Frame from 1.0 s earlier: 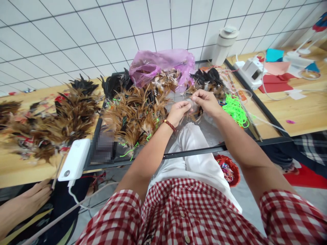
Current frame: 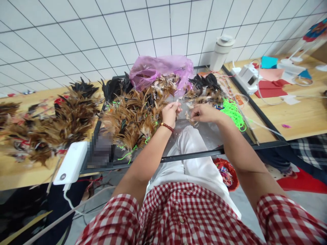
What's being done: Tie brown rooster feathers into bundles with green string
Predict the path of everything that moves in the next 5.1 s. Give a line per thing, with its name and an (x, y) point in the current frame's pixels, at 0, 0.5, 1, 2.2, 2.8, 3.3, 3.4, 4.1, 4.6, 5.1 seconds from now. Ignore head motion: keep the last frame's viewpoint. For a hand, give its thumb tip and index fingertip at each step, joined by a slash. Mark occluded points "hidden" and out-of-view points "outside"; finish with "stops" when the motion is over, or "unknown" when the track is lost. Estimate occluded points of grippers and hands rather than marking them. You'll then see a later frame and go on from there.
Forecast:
small bunch of brown feathers: (177, 108) (181, 108) (182, 109) (181, 110) (180, 109) (181, 109) (180, 109) (184, 110) (188, 111) (176, 104)
left hand: (178, 101)/(180, 105) (185, 102)/(185, 103) (185, 101)/(185, 105) (184, 99)/(182, 105) (180, 102)/(181, 105) (183, 100)/(182, 103) (183, 101)/(182, 103) (187, 103)/(186, 108) (193, 105)/(191, 107) (178, 95)/(178, 99)
right hand: (192, 120)/(192, 119) (182, 106)/(187, 108) (184, 106)/(188, 102) (237, 177)/(232, 171) (192, 106)/(192, 106) (180, 106)/(185, 107) (179, 107)/(185, 106) (185, 104)/(184, 101) (185, 103)/(190, 105) (184, 123)/(180, 123)

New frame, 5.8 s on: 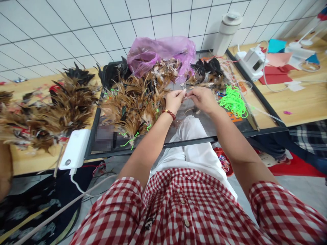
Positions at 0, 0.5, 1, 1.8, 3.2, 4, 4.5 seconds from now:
small bunch of brown feathers: (183, 95) (186, 98) (181, 95) (185, 95) (190, 96) (187, 94) (187, 93)
left hand: (188, 90)/(186, 94) (189, 94)/(189, 99) (182, 87)/(183, 90) (189, 89)/(188, 89) (193, 86)/(192, 87) (190, 85)/(189, 94) (191, 87)/(189, 94)
right hand: (190, 98)/(185, 99) (191, 92)/(187, 87) (186, 104)/(184, 98) (188, 90)/(193, 90) (189, 87)/(193, 92) (190, 88)/(185, 82) (190, 88)/(186, 86)

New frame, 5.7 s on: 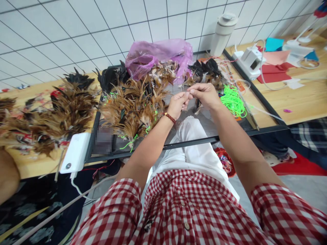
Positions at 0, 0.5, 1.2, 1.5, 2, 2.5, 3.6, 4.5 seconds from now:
small bunch of brown feathers: (188, 98) (186, 95) (173, 96) (173, 95) (178, 95) (173, 92) (174, 94) (181, 95)
left hand: (193, 87)/(190, 98) (189, 87)/(188, 90) (173, 89)/(176, 93) (174, 90)/(177, 93) (180, 86)/(181, 89) (173, 82)/(175, 89) (177, 83)/(177, 93) (182, 86)/(183, 91)
right hand: (189, 92)/(188, 92) (188, 88)/(192, 91) (190, 89)/(188, 89) (187, 82)/(188, 84) (182, 94)/(185, 96) (181, 98)/(186, 95) (190, 96)/(189, 96) (180, 92)/(182, 97)

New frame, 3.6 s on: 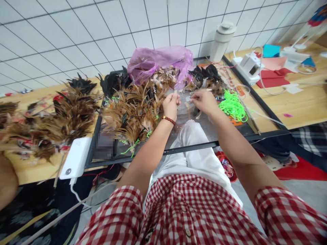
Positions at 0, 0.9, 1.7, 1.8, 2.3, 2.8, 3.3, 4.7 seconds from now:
small bunch of brown feathers: (176, 99) (182, 100) (188, 102) (188, 102) (175, 100) (181, 101) (182, 99) (180, 98)
left hand: (178, 88)/(179, 98) (184, 91)/(184, 95) (196, 94)/(191, 102) (193, 93)/(189, 102) (178, 88)/(178, 98) (182, 90)/(182, 96) (183, 91)/(184, 96) (181, 89)/(182, 99)
right hand: (191, 100)/(190, 100) (181, 97)/(184, 101) (184, 92)/(190, 97) (188, 88)/(192, 95) (201, 111)/(198, 109) (187, 93)/(191, 94) (179, 99)/(186, 96) (195, 99)/(193, 98)

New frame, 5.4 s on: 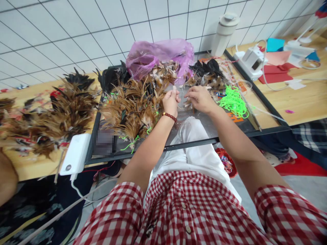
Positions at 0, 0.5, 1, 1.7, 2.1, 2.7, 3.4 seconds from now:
small bunch of brown feathers: (175, 94) (179, 94) (183, 97) (184, 97) (183, 96) (185, 95) (175, 92)
left hand: (176, 84)/(177, 93) (179, 85)/(180, 92) (183, 87)/(183, 93) (185, 88)/(184, 93) (183, 87)/(183, 90) (187, 89)/(187, 95) (179, 83)/(178, 92)
right hand: (189, 99)/(183, 99) (187, 91)/(188, 92) (187, 86)/(193, 87) (186, 89)/(191, 86) (183, 92)/(192, 89) (185, 92)/(185, 86) (189, 103)/(186, 104)

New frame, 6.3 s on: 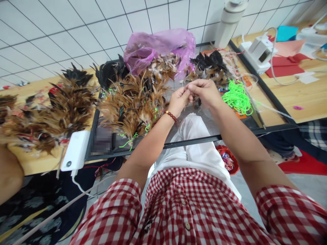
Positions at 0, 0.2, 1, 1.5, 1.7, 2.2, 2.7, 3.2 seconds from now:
small bunch of brown feathers: (188, 93) (190, 95) (189, 94) (175, 86) (173, 86) (182, 89) (181, 90) (172, 89)
left hand: (195, 85)/(191, 92) (195, 83)/(193, 93) (192, 82)/(192, 92) (177, 77)/(178, 86) (174, 78)/(176, 85) (183, 80)/(183, 88) (179, 79)/(182, 84) (172, 78)/(176, 84)
right hand: (187, 86)/(187, 88) (187, 81)/(188, 89) (187, 83)/(186, 88) (187, 87)/(187, 88) (184, 95)/(182, 97) (184, 82)/(188, 85) (182, 86)/(190, 88) (193, 112)/(193, 110)

